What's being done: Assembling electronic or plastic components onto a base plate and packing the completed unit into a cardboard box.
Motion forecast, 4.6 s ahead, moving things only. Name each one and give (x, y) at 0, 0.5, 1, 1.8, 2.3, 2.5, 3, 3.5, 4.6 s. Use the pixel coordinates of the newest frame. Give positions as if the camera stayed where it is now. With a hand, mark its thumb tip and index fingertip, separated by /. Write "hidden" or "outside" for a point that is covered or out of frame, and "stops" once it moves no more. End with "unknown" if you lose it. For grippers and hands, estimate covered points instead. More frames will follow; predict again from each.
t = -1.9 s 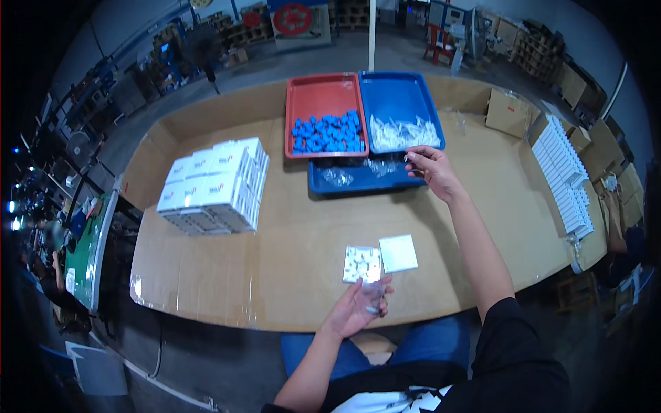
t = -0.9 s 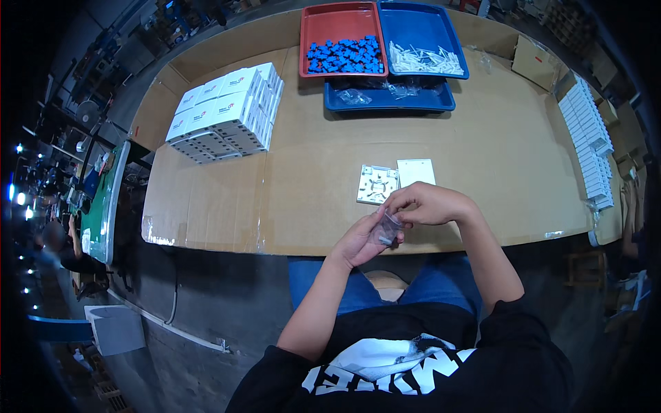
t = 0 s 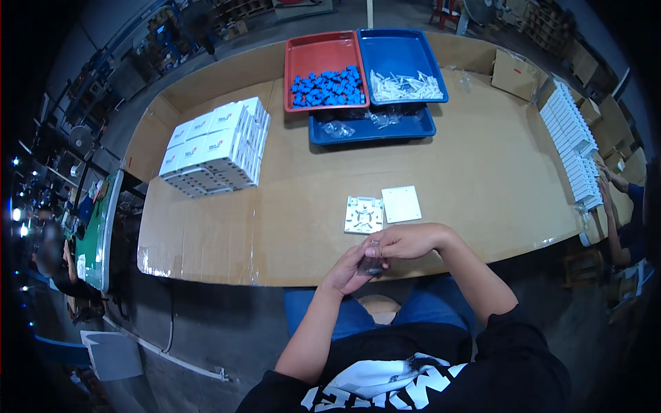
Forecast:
thin white plastic sleeve: hidden hidden hidden (386, 89) (399, 69) (395, 74) (389, 223) (374, 244) hidden
left hand: (366, 242)/(385, 239) (360, 229)/(391, 231) (361, 230)/(393, 231) (361, 228)/(393, 230) (362, 229)/(394, 230) (360, 229)/(391, 229) (360, 229)/(389, 229) (364, 235)/(384, 237) (359, 231)/(385, 233)
right hand: (368, 251)/(367, 259) (404, 108)/(399, 108) (387, 90)/(384, 85) (383, 93)/(383, 84) (386, 68)/(389, 66) (393, 75)/(392, 74) (395, 224)/(392, 217) (381, 246)/(378, 247) (374, 237)/(379, 248)

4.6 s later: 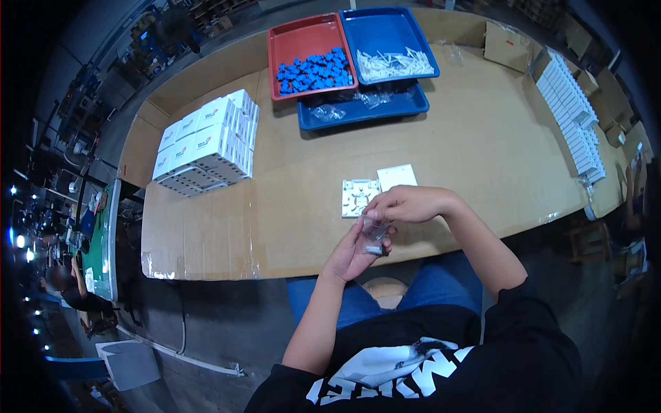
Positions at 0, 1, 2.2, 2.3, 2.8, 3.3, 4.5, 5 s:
small clear zip bag: (374, 236) (372, 239) (376, 232) (373, 234) (377, 235) (373, 241) (389, 233) (389, 235)
thin white plastic sleeve: hidden hidden (408, 191) (409, 201) (387, 220) (375, 235) hidden hidden
left hand: (357, 216)/(385, 216) (356, 218)/(387, 220) (359, 212)/(391, 215) (354, 211)/(390, 215) (360, 215)/(390, 217) (364, 220)/(385, 221) (376, 231)/(378, 226) (377, 229)/(377, 226)
right hand: (373, 221)/(379, 232) (402, 65)/(397, 61) (419, 193)/(413, 188) (420, 205)/(418, 200) (399, 214)/(394, 210) (380, 228)/(379, 228) (396, 229)/(395, 222) (395, 228)/(393, 220)

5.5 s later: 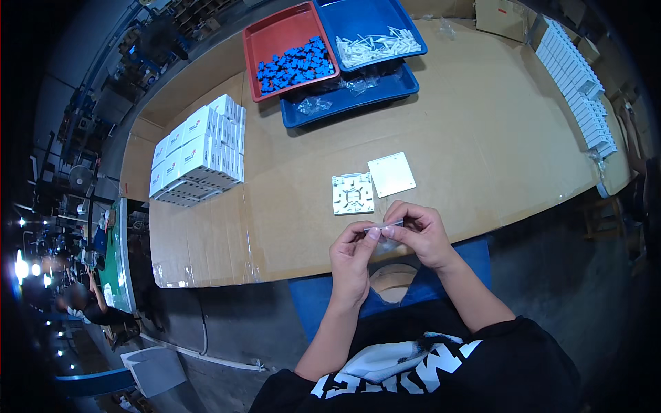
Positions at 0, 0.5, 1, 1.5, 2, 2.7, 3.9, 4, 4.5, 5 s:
small clear zip bag: (385, 236) (381, 244) (385, 234) (383, 243) (382, 241) (382, 238) (384, 227) (377, 225) (384, 224) (371, 225)
left hand: (374, 233)/(376, 227) (358, 227)/(372, 226) (363, 230)/(368, 226) (372, 233)/(377, 229) (368, 226)/(369, 223) (349, 223)/(362, 219) (368, 234)/(366, 224) (364, 232)/(362, 225) (367, 233)/(365, 227) (360, 230)/(357, 225)
right hand: (386, 233)/(385, 228) (391, 229)/(386, 231) (398, 216)/(388, 215) (391, 222)/(382, 225) (381, 235)/(378, 235) (387, 245)/(394, 242) (381, 230)/(380, 218) (382, 227)/(380, 215) (377, 232)/(376, 220) (380, 223)/(378, 202)

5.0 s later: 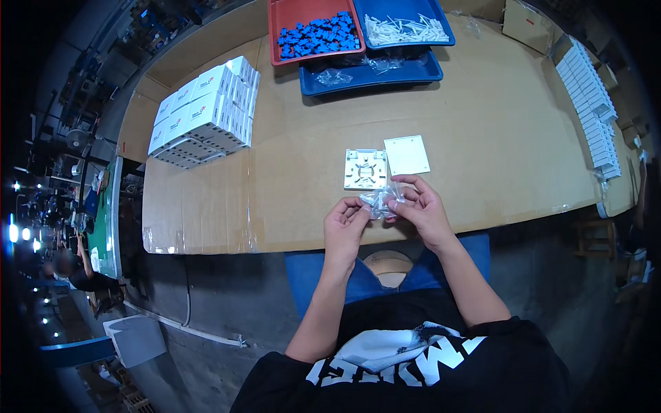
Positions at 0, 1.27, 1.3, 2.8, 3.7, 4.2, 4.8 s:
small clear zip bag: (381, 203) (385, 208) (385, 207) (373, 212) stops
right hand: (392, 202)/(391, 181) (388, 212)/(389, 207) (389, 211)/(390, 207) (384, 216)/(382, 205) (390, 203)/(387, 200) (387, 209)/(384, 203) (383, 212)/(381, 202)

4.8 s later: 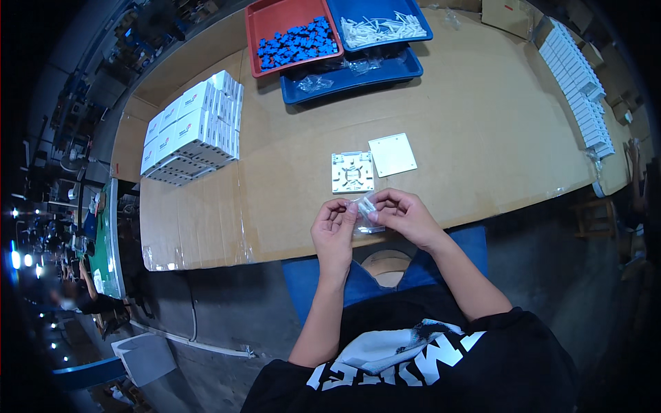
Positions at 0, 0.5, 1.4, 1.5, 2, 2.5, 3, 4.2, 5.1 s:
left hand: (353, 206)/(350, 202) (354, 207)/(351, 202) (356, 210)/(356, 209) (352, 208)/(353, 206) (358, 210)/(356, 207) (360, 212)/(364, 209) (354, 211)/(363, 200) (366, 216)/(368, 212) (361, 211)/(361, 201)
right hand: (373, 213)/(370, 203) (376, 208)/(373, 204) (379, 203)/(377, 205) (377, 207)/(376, 209) (381, 201)/(377, 205) (384, 205)/(379, 207) (387, 206)/(372, 196) (383, 209)/(375, 209) (384, 201)/(378, 201)

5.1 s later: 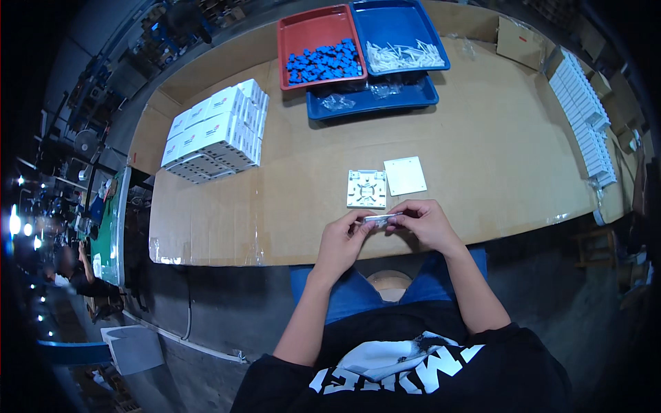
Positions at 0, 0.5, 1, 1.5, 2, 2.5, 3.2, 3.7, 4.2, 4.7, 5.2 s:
small clear zip bag: (379, 219) (368, 190) (366, 189) (367, 193) stops
small blue plastic connector: hidden hidden hidden hidden hidden hidden hidden hidden (326, 47) (309, 7) (384, 137)
left hand: (372, 225)/(372, 216) (354, 195)/(355, 188) (351, 199)/(357, 190) (358, 208)/(357, 193) (357, 208)/(355, 192) (360, 211)/(356, 195) (364, 214)/(353, 177) (365, 215)/(356, 178) (364, 215)/(355, 179) (364, 217)/(355, 179) (363, 212)/(354, 174)
right hand: (394, 218)/(388, 218) (391, 190)/(387, 185) (391, 195)/(384, 190) (384, 197)/(385, 194) (382, 194)/(384, 191) (386, 186)/(383, 184) (365, 57)/(362, 57) (330, 49)/(329, 44) (325, 51)/(326, 49) (317, 7)/(313, 10) (386, 138)/(381, 137)

